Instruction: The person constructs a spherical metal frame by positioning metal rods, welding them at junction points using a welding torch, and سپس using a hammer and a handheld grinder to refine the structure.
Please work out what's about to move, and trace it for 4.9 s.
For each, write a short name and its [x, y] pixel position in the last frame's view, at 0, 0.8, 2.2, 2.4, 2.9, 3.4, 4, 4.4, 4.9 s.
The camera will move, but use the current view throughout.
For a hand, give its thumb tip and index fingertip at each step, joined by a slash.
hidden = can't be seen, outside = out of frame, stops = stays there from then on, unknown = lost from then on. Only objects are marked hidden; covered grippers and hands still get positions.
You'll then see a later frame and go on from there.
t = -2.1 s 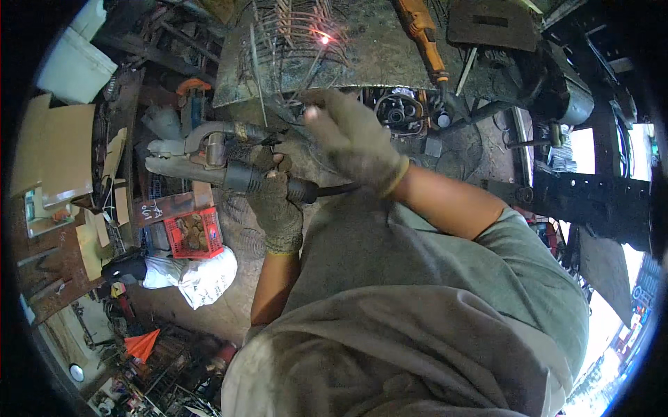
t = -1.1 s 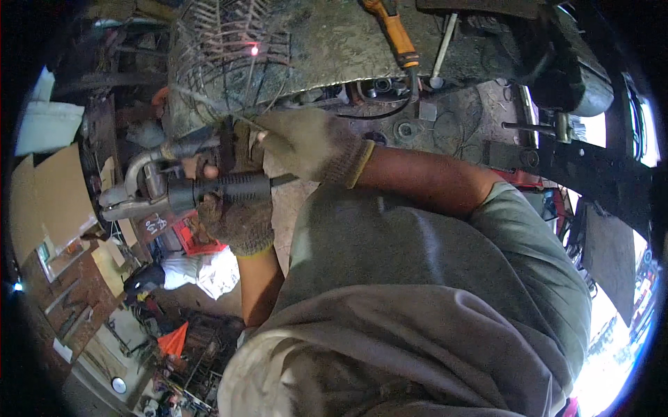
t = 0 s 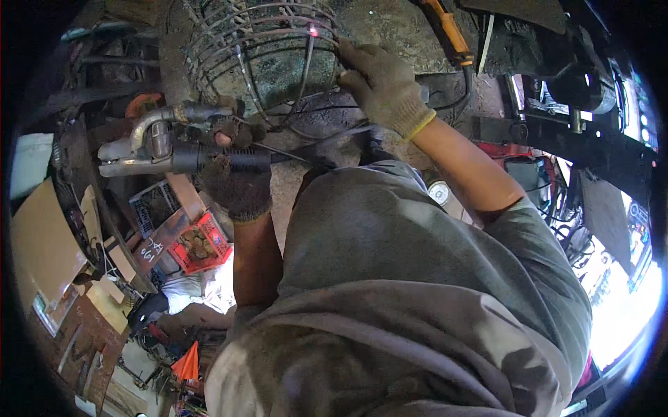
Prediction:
welding electrode holder: [169, 154] [173, 152] [175, 161] [174, 157] [175, 161] [173, 208] [174, 230] [144, 221] [146, 225]
thin metal rod: [261, 146] [263, 144] [274, 146] [275, 145] [273, 147] [289, 185] [289, 195] [235, 204] [201, 215]
spherical wire frame: [266, 50] [269, 51] [267, 58] [268, 55] [273, 55] [263, 65] [258, 62] stops
left hand: [217, 157]/[218, 126] [219, 159]/[220, 134] [219, 147]/[223, 138] [238, 145]/[230, 131] [225, 161]/[221, 136] [231, 218]/[214, 180] [231, 237]/[212, 189] [185, 234]/[188, 197] [185, 239]/[185, 209]
right hand: [347, 74]/[343, 46] [350, 75]/[338, 51] [335, 52]/outside [340, 59]/[328, 4] [379, 77]/[376, 52] [330, 97]/[342, 51] [371, 115]/[377, 80] [276, 233]/[266, 209] [239, 234]/[239, 222]

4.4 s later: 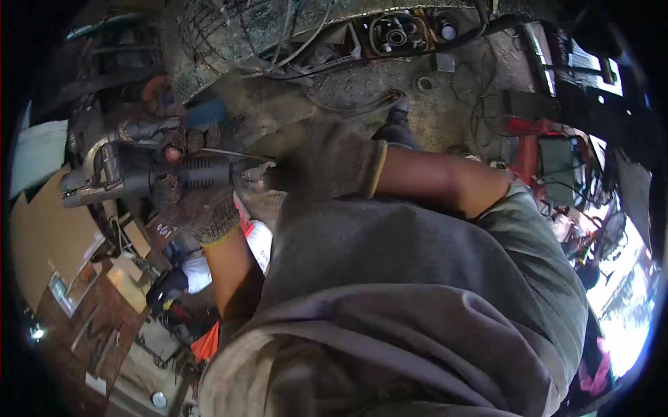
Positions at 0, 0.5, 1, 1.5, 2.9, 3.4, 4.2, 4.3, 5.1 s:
welding electrode holder: [125, 172] [135, 182] [129, 146] [99, 165] [130, 85] [139, 59] [212, 32] [217, 30] [193, 37]
thin metal rod: [221, 152] [192, 172] [220, 110] [205, 41] [172, 65] [194, 64] [204, 63] [205, 62] [191, 67]
left hand: [167, 187]/[171, 146] [172, 196]/[174, 165] [162, 158]/[168, 139] [129, 166]/[133, 145] [162, 125]/[154, 112] [143, 78]/[157, 71] [206, 75]/[224, 55] [209, 72]/[228, 55] [191, 74]/[208, 57]
right hand: [267, 185]/[259, 160] [235, 194]/[236, 181] [236, 137]/[237, 126] [265, 100]/[268, 71] [190, 142]/[206, 107] [191, 159]/[206, 127] [192, 158]/[208, 128] [193, 156]/[211, 127] [186, 159]/[200, 125]

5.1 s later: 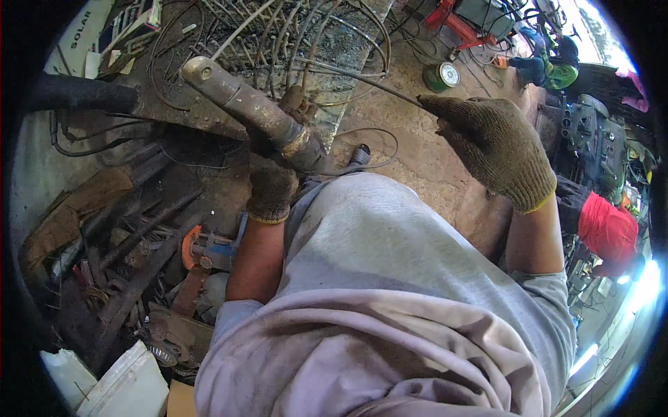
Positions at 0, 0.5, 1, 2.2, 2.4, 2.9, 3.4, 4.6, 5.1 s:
welding electrode holder: [254, 113] [261, 110] [238, 130] [243, 165] [253, 155] [251, 151] [257, 146] hidden hidden
left hand: [287, 140]/[284, 119] [272, 137]/[289, 130] [273, 153]/[281, 134] [274, 188]/[266, 173] [284, 184]/[276, 166] [287, 182]/[275, 165] [297, 182]/[281, 163] [291, 176]/[280, 160] [286, 181]/[278, 163]

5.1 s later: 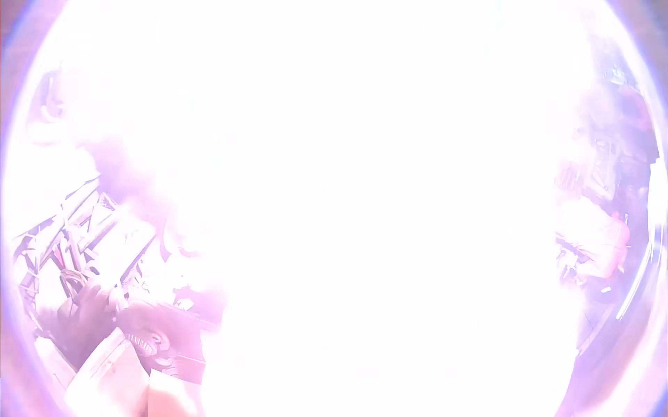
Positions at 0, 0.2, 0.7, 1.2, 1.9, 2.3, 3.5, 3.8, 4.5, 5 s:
welding electrode holder: hidden [244, 118] [266, 115] [265, 112] [260, 111] hidden hidden [264, 110] [269, 109] hidden
left hand: [282, 157]/[275, 138] [283, 157]/[277, 137] [292, 144]/[292, 128] [292, 151]/[282, 134] [299, 153]/[290, 134] [296, 155]/[285, 136] [292, 161]/[284, 145] [297, 169]/[287, 152] [292, 143]/[285, 128] [295, 148]/[288, 130]

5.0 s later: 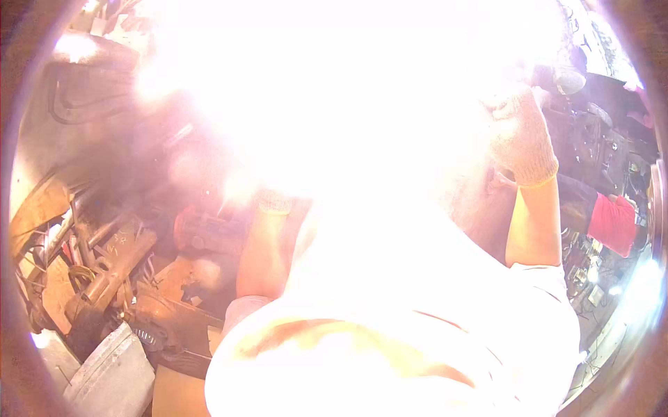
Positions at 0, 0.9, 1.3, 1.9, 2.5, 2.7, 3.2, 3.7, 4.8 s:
welding electrode holder: hidden hidden [275, 113] [241, 134] [224, 158] [214, 173] [210, 168] [214, 164] [204, 170]
thin metal rod: hidden hidden [390, 49] [398, 62] [284, 142] [293, 156] [289, 152] [291, 150] [282, 152]
spherical wire frame: [292, 27] [292, 27] [292, 27] [292, 27] [292, 27] [292, 27] [313, 40] [311, 38] [308, 36]
left hand: [301, 146]/[295, 129] [292, 144]/[296, 128] [284, 139]/[302, 128] [281, 149]/[265, 135] [276, 155]/[280, 146] [263, 166]/[253, 152] [240, 169]/[247, 147] [233, 157]/[246, 141] [244, 165]/[244, 145]
right hand: [466, 109]/[455, 89] [464, 95]/[444, 72] [461, 99]/[446, 80] [479, 122]/[465, 95] [346, 143]/[336, 128] [333, 84]/[336, 66] [319, 70]/[327, 60] [313, 70]/[339, 65] [323, 75]/[335, 57]

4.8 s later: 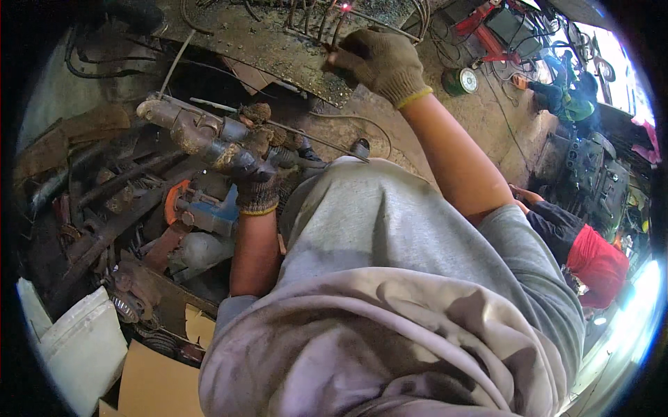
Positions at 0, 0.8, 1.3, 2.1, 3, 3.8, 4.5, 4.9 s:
welding electrode holder: [204, 136] [218, 126] [237, 166] [233, 165] [290, 38] [560, 24] outside outside
thin metal rod: [284, 127] [299, 112] [342, 112] [327, 81] hidden hidden hidden hidden
left hand: [244, 134]/[247, 116] [305, 133]/[299, 102] [284, 154]/[280, 120] [253, 163]/[276, 140] [369, 78]/[361, 75] [519, 75]/[507, 61] [400, 113]/[392, 108] [427, 88]/[416, 91]
right hand: [335, 56]/[349, 42] [366, 142]/[362, 133] [408, 142]/[401, 132] [383, 107]/[379, 97] [383, 147]/[377, 96] [548, 32]/[543, 32] unknown

